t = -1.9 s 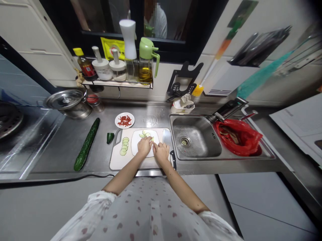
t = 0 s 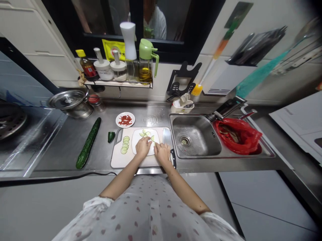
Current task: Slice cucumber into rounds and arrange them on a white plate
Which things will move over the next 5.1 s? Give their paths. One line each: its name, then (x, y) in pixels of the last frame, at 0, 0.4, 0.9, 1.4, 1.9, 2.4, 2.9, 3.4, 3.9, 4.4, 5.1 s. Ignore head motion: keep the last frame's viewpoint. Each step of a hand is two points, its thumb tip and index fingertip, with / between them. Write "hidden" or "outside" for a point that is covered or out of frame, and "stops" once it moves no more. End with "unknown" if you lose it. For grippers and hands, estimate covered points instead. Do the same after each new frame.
thin cucumber slice: (124, 151) (124, 151) (124, 151) (124, 151) (123, 150) (127, 148) (137, 144) (139, 142) (140, 142) stops
left hand: (151, 141)/(150, 139) (145, 147)/(145, 145) (128, 153)/(126, 151) (123, 151)/(120, 151) (123, 151)/(121, 151) (127, 146)/(124, 147) (136, 143)/(133, 143) (137, 141)/(134, 140) (138, 138)/(141, 140) (140, 141)/(138, 135) (141, 140)/(138, 132)
right hand: (155, 146)/(155, 144) (152, 149)/(152, 146) (148, 152)/(147, 150) (149, 153)/(148, 151) (150, 152)/(148, 150) (149, 150)/(147, 149) (142, 140)/(140, 137) (141, 139)/(140, 140) (142, 138)/(142, 139) stops

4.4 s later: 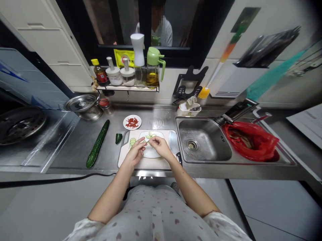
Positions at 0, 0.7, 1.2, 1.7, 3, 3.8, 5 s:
thin cucumber slice: (147, 143) (148, 142) (150, 142) (155, 141) (160, 142) stops
left hand: (146, 142)/(145, 137) (148, 142)/(145, 134) (150, 143)/(145, 139) (155, 142)/(153, 141) (158, 143)/(157, 143) stops
right hand: (150, 141)/(149, 142) (150, 141)/(149, 143) (151, 142)/(152, 143) (158, 140)/(158, 141) (162, 139)/(162, 138) (165, 142)/(166, 141) (163, 144)/(164, 143)

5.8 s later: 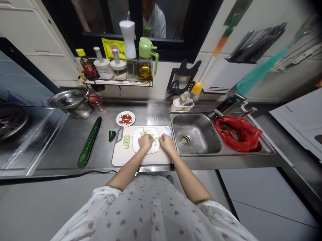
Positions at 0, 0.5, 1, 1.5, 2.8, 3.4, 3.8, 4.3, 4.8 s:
thin cucumber slice: (126, 146) (126, 146) (126, 146) (126, 146) (125, 144) (139, 143) (140, 143) (142, 143) (145, 142)
left hand: (153, 138)/(152, 139) (151, 138)/(151, 140) (149, 143)/(148, 145) (131, 148)/(132, 149) (124, 145)/(123, 144) (138, 140)/(137, 139) (141, 141)/(139, 139) (140, 137)/(140, 137) (143, 139)/(141, 134)
right hand: (160, 138)/(161, 138) (161, 139)/(161, 141) (154, 146)/(153, 147) (149, 150)/(149, 150) (150, 148)/(149, 149) (143, 139)/(141, 137) (143, 140)/(142, 141) (146, 139)/(144, 141) (147, 140)/(146, 142)

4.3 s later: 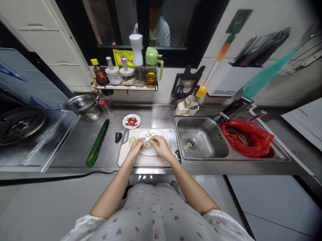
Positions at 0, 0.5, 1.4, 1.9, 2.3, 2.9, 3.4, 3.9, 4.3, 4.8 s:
left hand: (146, 138)/(146, 139) (149, 141)/(146, 136) (150, 141)/(148, 135) (148, 145)/(147, 143) (147, 146)/(147, 142) (147, 147)/(148, 144) stops
right hand: (151, 141)/(150, 142) (152, 142)/(151, 144) (153, 143)/(152, 145) (153, 147)/(151, 148) (152, 148)/(151, 150) (151, 148)/(151, 150) (153, 151)/(151, 150) stops

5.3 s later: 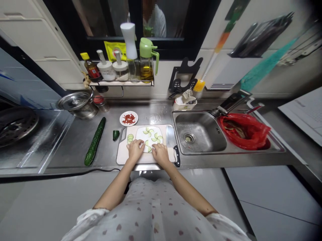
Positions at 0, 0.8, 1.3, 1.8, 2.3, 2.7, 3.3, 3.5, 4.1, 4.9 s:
thin cucumber slice: (130, 141) (130, 141) (131, 141) (141, 141) (143, 142) (144, 140) (144, 139) (144, 140) (144, 140) (146, 144)
left hand: (143, 144)/(143, 143) (130, 143)/(126, 142) (130, 142)/(129, 141) (141, 141)/(139, 140) (142, 138)/(144, 138) (143, 139)/(140, 135) (144, 139)/(140, 132) (144, 139)/(140, 132) (143, 140)/(141, 133) (144, 145)/(143, 142)
right hand: (153, 148)/(152, 146) (157, 149)/(156, 147) (157, 149)/(154, 147) (144, 140)/(143, 139) (145, 138)/(144, 139) (146, 139)/(145, 140) (146, 139)/(146, 140) (146, 139)/(146, 140) (147, 139)/(147, 140) (149, 142)/(148, 143)

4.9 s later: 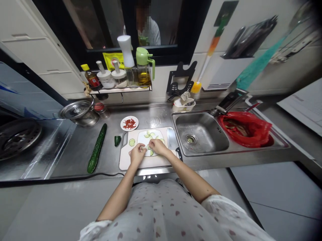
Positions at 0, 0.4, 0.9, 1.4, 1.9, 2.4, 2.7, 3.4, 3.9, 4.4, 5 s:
left hand: (145, 149)/(145, 146) (147, 150)/(147, 149) (147, 150)/(147, 150) (147, 149)/(147, 149) (149, 148)/(147, 149) (149, 148)/(147, 149) (149, 148)/(147, 149) (149, 148)/(147, 149) (149, 148)/(148, 149) (144, 145)/(143, 146) (132, 144)/(129, 144)
right hand: (150, 145)/(149, 147) (151, 145)/(150, 147) (152, 146)/(152, 147) (151, 146)/(151, 145) (155, 146)/(155, 145) (155, 147)/(155, 146) (155, 147)/(154, 147) (154, 148)/(153, 147) (153, 147)/(153, 147) (159, 145)/(158, 146) (160, 145)/(159, 147)

